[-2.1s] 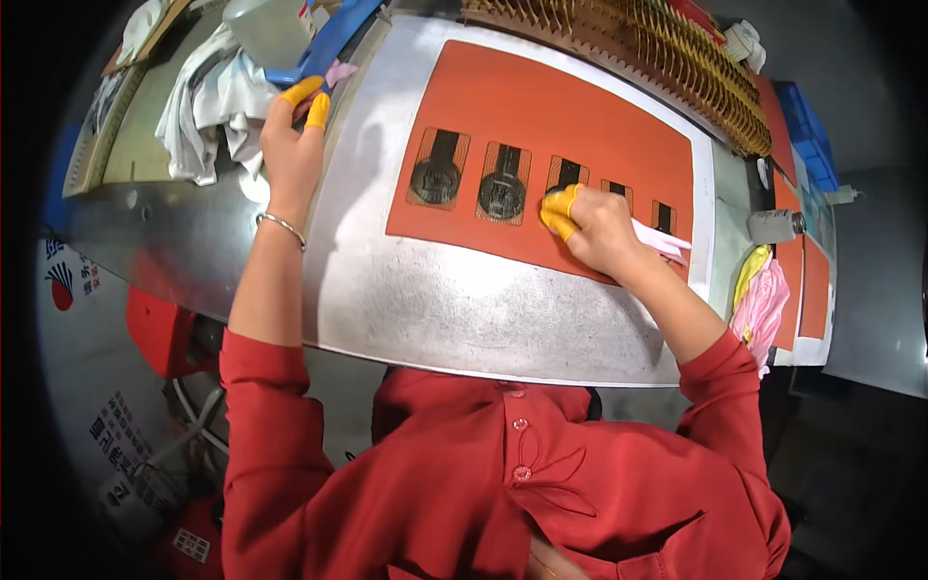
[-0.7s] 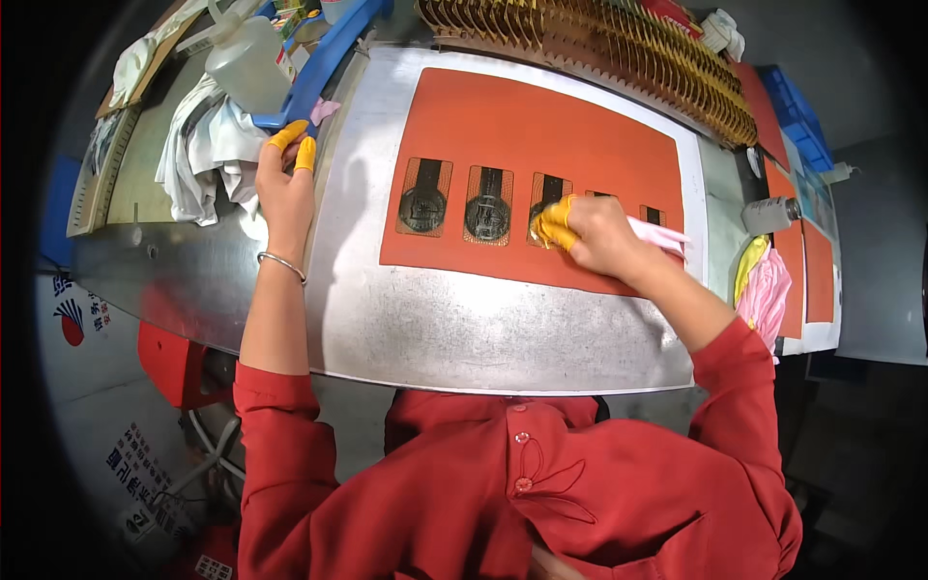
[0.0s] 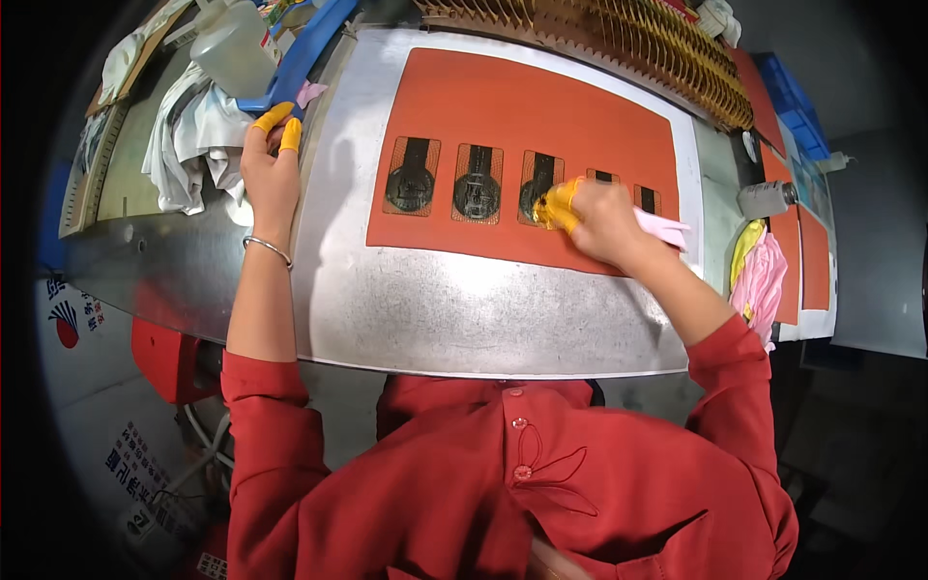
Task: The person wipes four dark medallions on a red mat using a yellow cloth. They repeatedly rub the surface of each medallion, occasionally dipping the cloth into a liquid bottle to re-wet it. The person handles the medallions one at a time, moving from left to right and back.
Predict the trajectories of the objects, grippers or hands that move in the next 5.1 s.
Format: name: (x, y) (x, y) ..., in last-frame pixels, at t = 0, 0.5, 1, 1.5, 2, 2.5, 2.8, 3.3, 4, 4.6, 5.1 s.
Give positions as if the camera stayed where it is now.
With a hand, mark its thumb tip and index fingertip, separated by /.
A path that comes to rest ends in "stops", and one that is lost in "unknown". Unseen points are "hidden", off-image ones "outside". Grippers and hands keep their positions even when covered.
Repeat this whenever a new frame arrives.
pink wiping cloth wrapped around a round pad: (651, 226) (644, 232) (656, 232) (650, 201) (634, 197) (639, 194) (638, 200) (656, 203) (639, 186) (630, 178) (632, 181)
right hand: (557, 213)/(557, 205) (546, 217)/(549, 212) (563, 211)/(562, 202) (557, 167)/(559, 165) (541, 180)/(541, 173) (546, 173)/(544, 169) (546, 175)/(546, 171) (559, 172)/(559, 162) (547, 157)/(549, 153) (538, 153)/(539, 147) (544, 168)/(540, 158)

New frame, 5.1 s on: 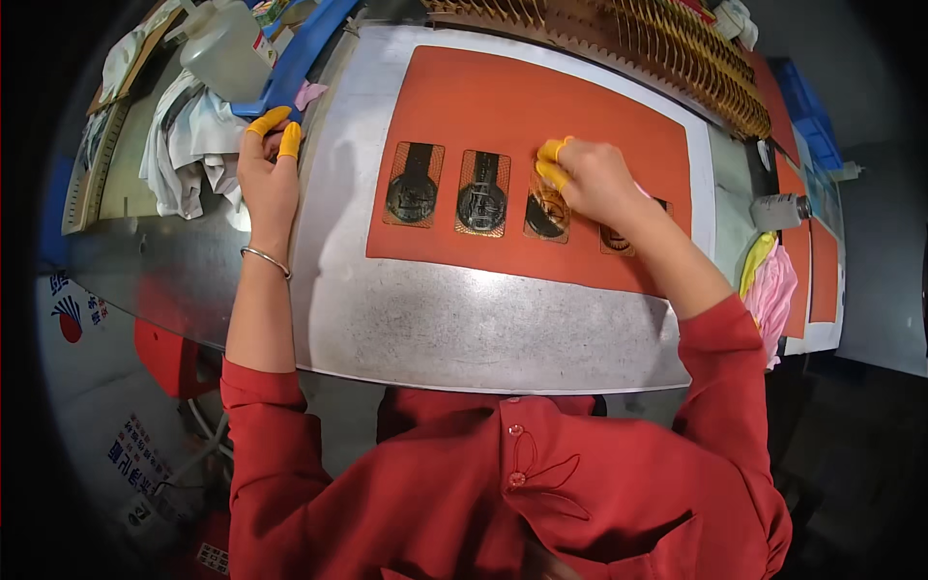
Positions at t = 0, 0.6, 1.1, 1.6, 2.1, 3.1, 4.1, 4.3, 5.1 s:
pink wiping cloth wrapped around a round pad: (641, 191) (658, 215) (648, 202) (650, 230) (618, 227) (464, 89) (297, 11) (298, 8) (655, 274)
left hand: (294, 129)/(285, 114) (286, 131)/(280, 116) (292, 128)/(285, 112) (297, 131)/(289, 116) (294, 132)/(286, 116) (224, 91)/(183, 90) (267, 56)/(225, 60) (268, 51)/(227, 55) (308, 110)/(269, 77)
right hand: (550, 175)/(547, 164) (564, 216)/(562, 210) (542, 187)/(541, 176) (553, 229)/(551, 220) (508, 238)/(502, 226) (404, 18)/(397, 26) outside outside (622, 203)/(617, 207)

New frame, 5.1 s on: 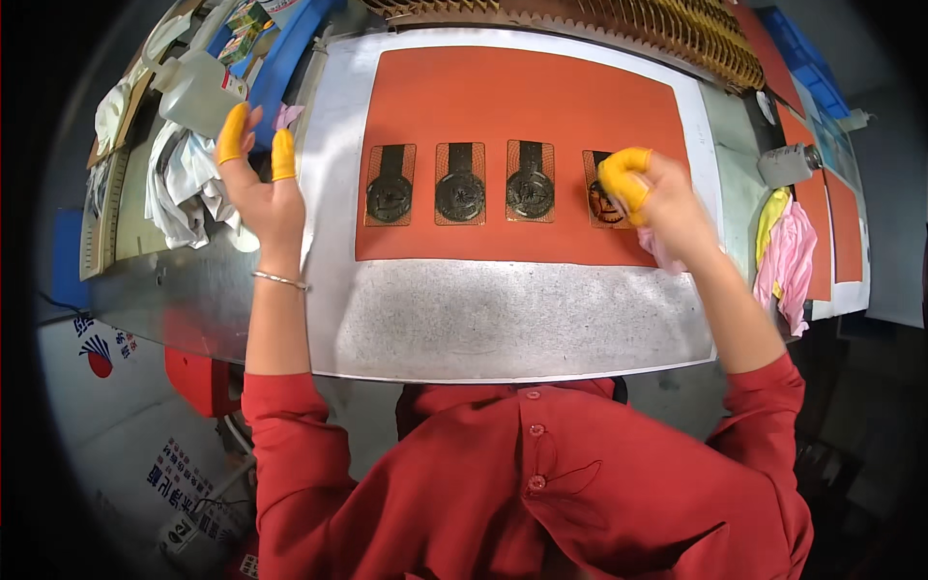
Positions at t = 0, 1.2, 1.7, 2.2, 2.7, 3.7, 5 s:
pink wiping cloth wrapped around a round pad: (654, 244) (675, 248) (685, 253) (682, 249) (682, 245) (689, 224) (699, 210)
left hand: (285, 132)/(244, 110) (306, 153)/(295, 128) (305, 155)/(299, 132) (303, 158)/(299, 137) (296, 151)/(295, 133) (292, 148)/(293, 131) (300, 150)/(298, 134)
right hand: (608, 172)/(605, 177) (649, 229)/(652, 219) (593, 199)/(597, 192) (588, 204)/(598, 202) (591, 192)/(600, 191) (603, 192)/(602, 186) (616, 187)/(612, 179)

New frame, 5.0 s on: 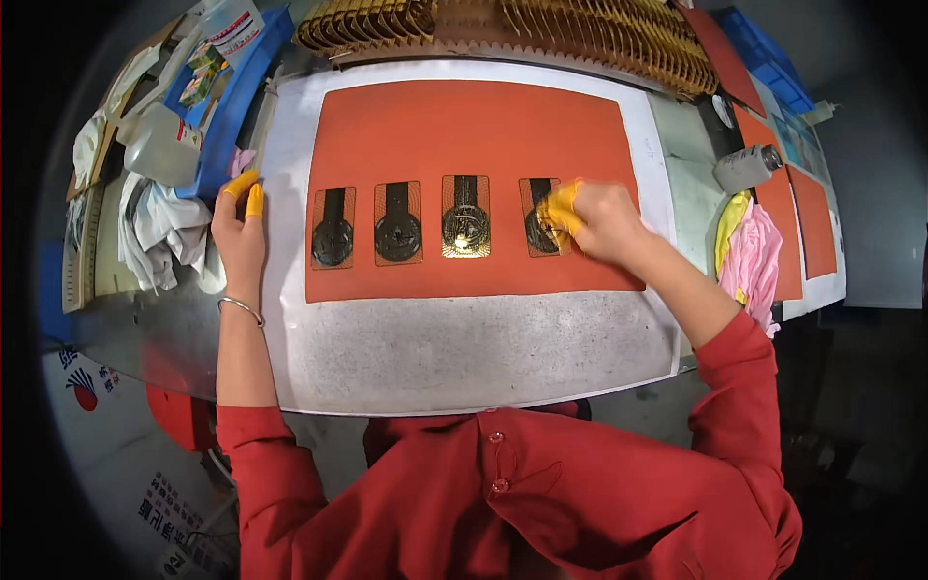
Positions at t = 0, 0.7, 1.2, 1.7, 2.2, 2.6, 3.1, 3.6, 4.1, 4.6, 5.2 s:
pink wiping cloth wrapped around a round pad: (647, 226) (643, 214) (639, 205) (635, 196) (631, 188) (655, 221) (634, 194) (631, 229) (656, 269) (287, 109) (205, 98)
left hand: (253, 195)/(250, 178) (252, 199)/(250, 183) (253, 196)/(252, 180) (254, 200)/(254, 183) (255, 197)/(254, 182) (252, 196)/(253, 181) (252, 196)/(254, 181) (251, 200)/(250, 185) (231, 202)/(229, 185) (160, 172)/(125, 171) (197, 133)/(167, 135)
right hand: (558, 211)/(554, 203) (548, 186)/(545, 182) (550, 187)/(548, 181) (536, 170)/(536, 165) (539, 178)/(537, 171) (560, 225)/(556, 217) (541, 194)/(544, 191) (533, 253)/(533, 247) (561, 288)/(560, 279) (250, 18)/(240, 32) (189, 33)/(173, 37)

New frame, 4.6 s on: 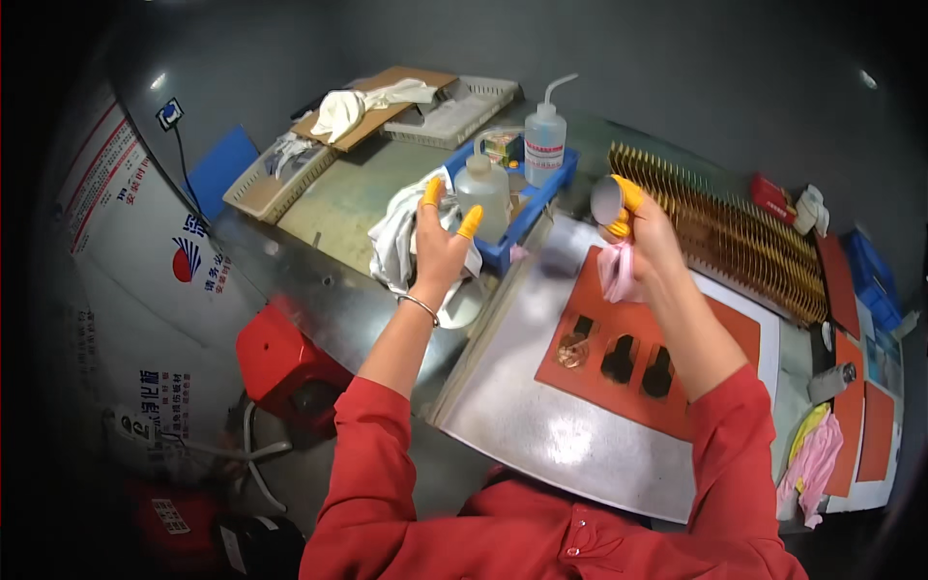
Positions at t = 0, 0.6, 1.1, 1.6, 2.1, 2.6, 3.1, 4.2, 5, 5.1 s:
pink wiping cloth wrapped around a round pad: (618, 258) (541, 197) (541, 198) (784, 401) (762, 485) (761, 473) (762, 481) hidden (775, 444) (774, 447)
left hand: (479, 214)/(441, 183) (509, 209)/(474, 187) (504, 208)/(474, 189) (519, 231)/(486, 189) (717, 430)/(741, 373) (608, 319)/(599, 279) (558, 301)/(557, 275) (543, 287)/(542, 270) (530, 284)/(529, 269) (534, 284)/(534, 268)
right hand: (617, 183)/(611, 188) (546, 137)/(540, 132) (548, 128)/(545, 135) (816, 336)/(809, 344) (765, 433)/(761, 434) (717, 426)/(720, 425) (719, 418)/(722, 417) (723, 405)/(724, 402) (721, 430)/(720, 424) (722, 429)/(722, 422)

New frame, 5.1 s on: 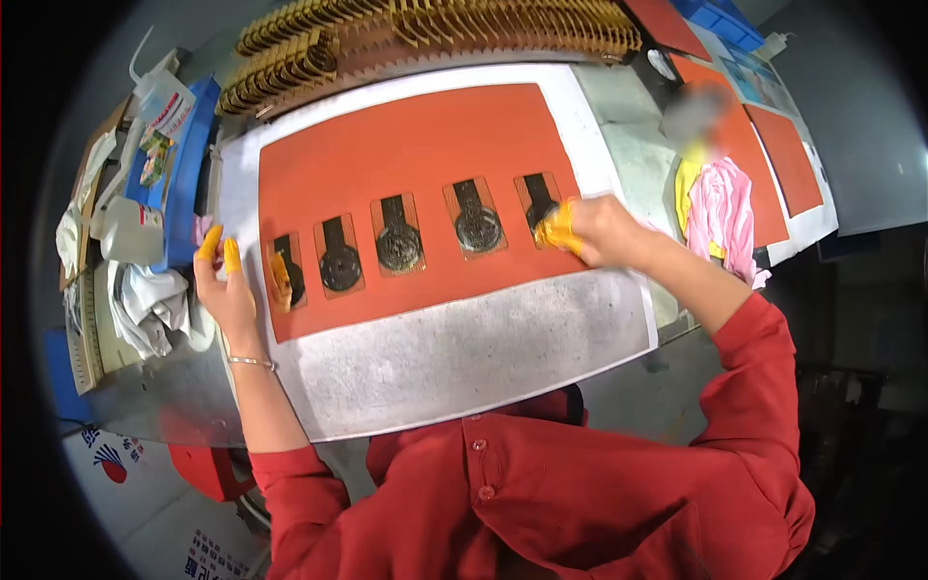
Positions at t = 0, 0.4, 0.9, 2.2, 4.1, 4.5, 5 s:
pink wiping cloth wrapped around a round pad: (648, 228) (665, 209) hidden hidden (646, 180) (632, 166) (657, 203)
right hand: (556, 236)/(552, 228) (559, 208)/(556, 202) (548, 192)/(546, 189) (537, 166)/(538, 162) (541, 195)/(541, 193) (536, 203)/(536, 199) (563, 222)/(561, 214)

